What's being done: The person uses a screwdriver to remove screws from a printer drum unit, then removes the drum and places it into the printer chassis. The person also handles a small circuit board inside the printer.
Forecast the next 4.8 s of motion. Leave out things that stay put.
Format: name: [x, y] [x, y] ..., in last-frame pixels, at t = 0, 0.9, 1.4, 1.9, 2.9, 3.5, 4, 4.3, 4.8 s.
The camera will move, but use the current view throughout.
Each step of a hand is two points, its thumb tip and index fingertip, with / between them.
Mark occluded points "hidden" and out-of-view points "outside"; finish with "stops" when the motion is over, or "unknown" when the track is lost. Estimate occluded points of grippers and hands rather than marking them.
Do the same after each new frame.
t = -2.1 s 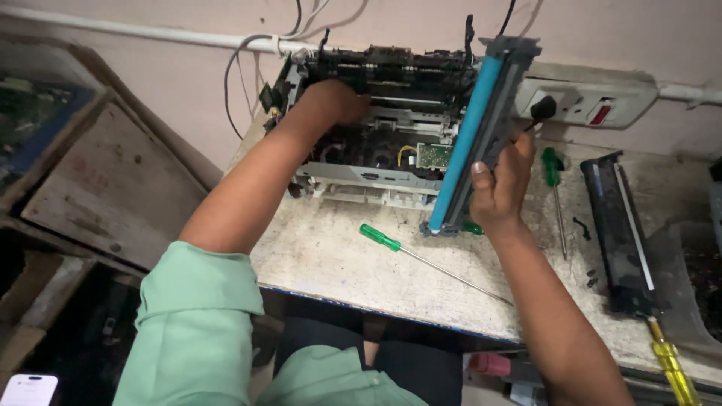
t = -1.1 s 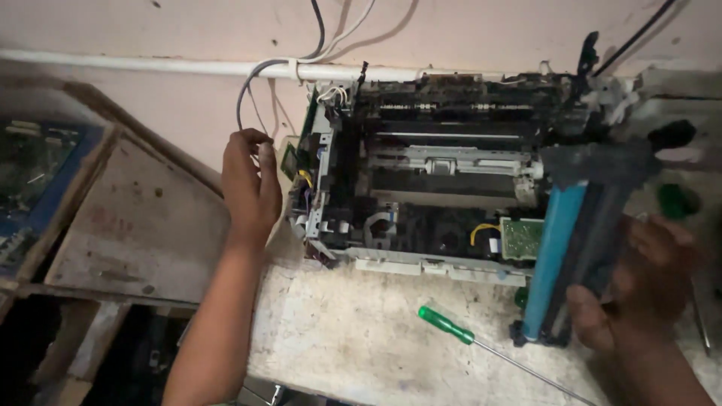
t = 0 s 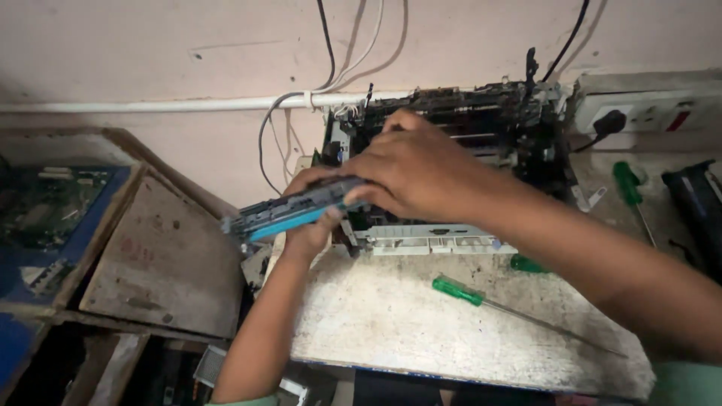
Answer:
black drum unit with blue roller: [307, 208] [189, 169] [196, 171] [200, 171] [205, 169] [212, 161] [278, 165] [265, 163] [263, 166]
left hand: [344, 209]/[332, 169] [164, 158]/[183, 148] [174, 162]/[198, 154] [171, 149]/[199, 142] [181, 144]/[202, 138] [177, 152]/[205, 138] [231, 186]/[245, 150] [226, 183]/[254, 161] [225, 184]/[250, 160]
right hand: [353, 195]/[349, 180] [408, 185]/[384, 154] [405, 191]/[388, 166] [401, 185]/[377, 159] [405, 180]/[368, 160] [408, 187]/[375, 150] [408, 191]/[386, 163] [414, 189]/[398, 181] [413, 187]/[399, 181]

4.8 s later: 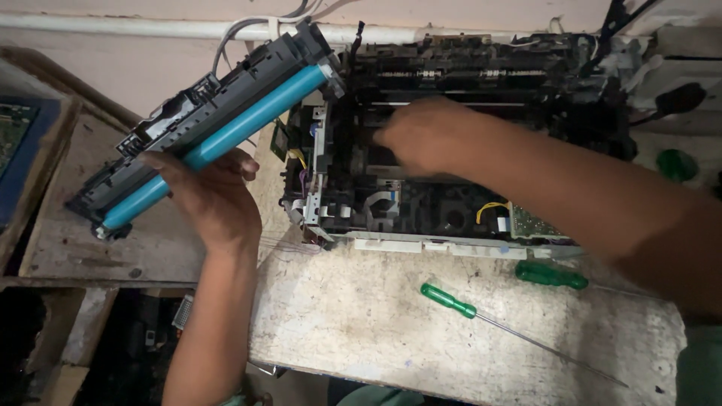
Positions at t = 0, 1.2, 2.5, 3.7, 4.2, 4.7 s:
black drum unit with blue roller: [206, 133] [217, 124] [226, 146] [245, 193] [273, 241] [523, 51]
left hand: [145, 166]/[190, 121] [162, 157]/[181, 100] [219, 157]/[220, 124] [281, 207]/[271, 136] [342, 250]/[343, 190] [253, 208]/[259, 127]
right hand: [410, 157]/[394, 145] [407, 156]/[381, 121] [659, 171]/[636, 119] [509, 153]/[519, 113] [369, 240]/[353, 203] [638, 101]/[663, 64]

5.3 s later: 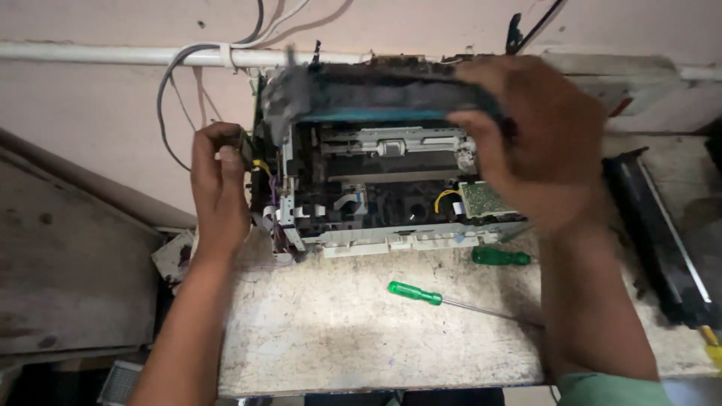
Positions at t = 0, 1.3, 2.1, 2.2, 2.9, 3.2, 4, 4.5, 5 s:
black drum unit with blue roller: [389, 97] [403, 121] [402, 130] [401, 130] [427, 138] [444, 156] stops
open printer chassis: [395, 158] [395, 158] [395, 158] [395, 158] [395, 158] [395, 158] [394, 164] [383, 159] [390, 173]
left hand: [229, 146]/[237, 134] [231, 144]/[245, 143] [228, 145]/[242, 143] [229, 145]/[242, 142] [226, 143]/[242, 140] [226, 145]/[241, 143] [398, 264]/[389, 237] [380, 236]/[390, 202] [379, 250]/[383, 230]
right hand: [448, 103]/[469, 75] [427, 130]/[408, 112] [417, 152]/[415, 126] [418, 159]/[419, 136] [428, 157]/[426, 116] [535, 190]/[527, 131] [557, 170]/[555, 156] [533, 152]/[538, 175] [525, 175]/[532, 194]

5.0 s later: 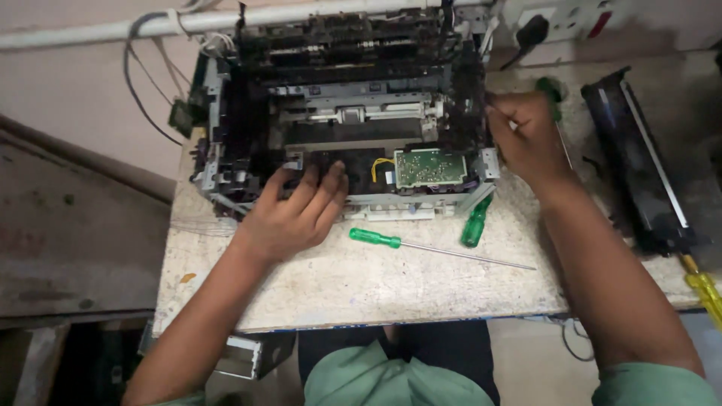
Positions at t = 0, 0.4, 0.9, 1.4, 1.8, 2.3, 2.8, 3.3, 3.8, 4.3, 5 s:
open printer chassis: [350, 122] [347, 138] stops
small green circuit board: [430, 168] [430, 168] [430, 168] [431, 187] [432, 183] [430, 183] [425, 180] [430, 182] stops
left hand: [335, 196]/[337, 176] [340, 217]/[335, 201] [379, 230]/[363, 187] [411, 222]/[403, 163] [390, 214]/[400, 163] [391, 187]/[397, 160] [392, 183]/[399, 164] [394, 186]/[396, 162] [397, 210]/[401, 163] [400, 204]/[397, 159] [409, 214]/[407, 157]
right hand: [489, 109]/[499, 130] [496, 123]/[509, 148] [493, 121]/[508, 144] [494, 121]/[505, 143] [498, 121]/[510, 141] [489, 165]/[482, 132] [457, 171]/[472, 166] [480, 193]/[472, 158] [467, 189]/[468, 163] [449, 205]/[450, 166] [448, 199]/[449, 162]

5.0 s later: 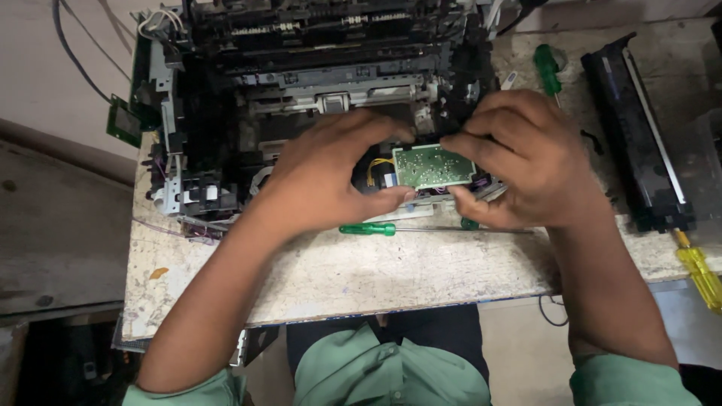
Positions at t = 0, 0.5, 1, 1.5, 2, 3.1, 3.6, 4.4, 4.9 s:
left hand: [406, 201]/[402, 136] [413, 202]/[408, 138] [394, 217]/[411, 138] [388, 199]/[398, 141] [404, 203]/[400, 139] [388, 190]/[390, 181] [385, 197]/[390, 182] [381, 186]/[390, 176] [386, 198]/[394, 186]
right hand: [449, 183]/[451, 142] [450, 180]/[451, 141] [452, 178]/[449, 138] [451, 179]/[451, 138] [452, 180]/[453, 137] [497, 172]/[482, 134] outside [659, 180]/[566, 101] [527, 119]/[521, 105]

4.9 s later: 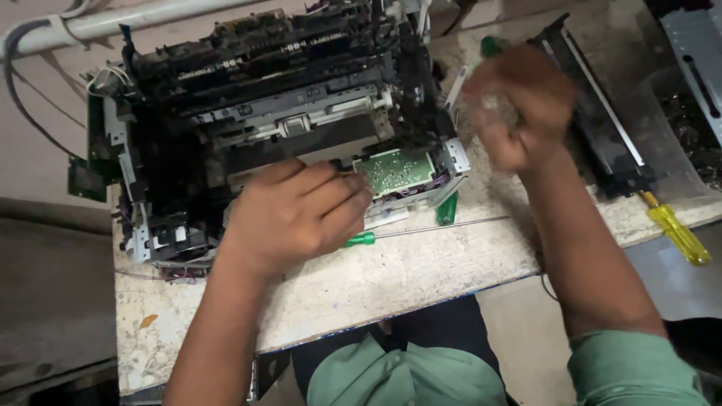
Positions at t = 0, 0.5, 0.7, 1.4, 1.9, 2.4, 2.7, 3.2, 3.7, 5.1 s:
left hand: [355, 207]/[360, 194] [357, 207]/[358, 191] [356, 204]/[359, 192] [351, 203]/[356, 192] [348, 204]/[358, 193] [353, 200]/[359, 193] [345, 205]/[356, 191] [346, 206]/[357, 192] [352, 201]/[358, 188] [371, 209]/[343, 151]
right hand: [472, 110]/[467, 97] [451, 181]/[445, 165] [450, 185]/[445, 169] [449, 181]/[448, 173] [447, 189]/[443, 170] [448, 183]/[448, 173] [446, 184]/[444, 170] [429, 193]/[440, 169] [420, 173]/[413, 161] [410, 174]/[428, 186]

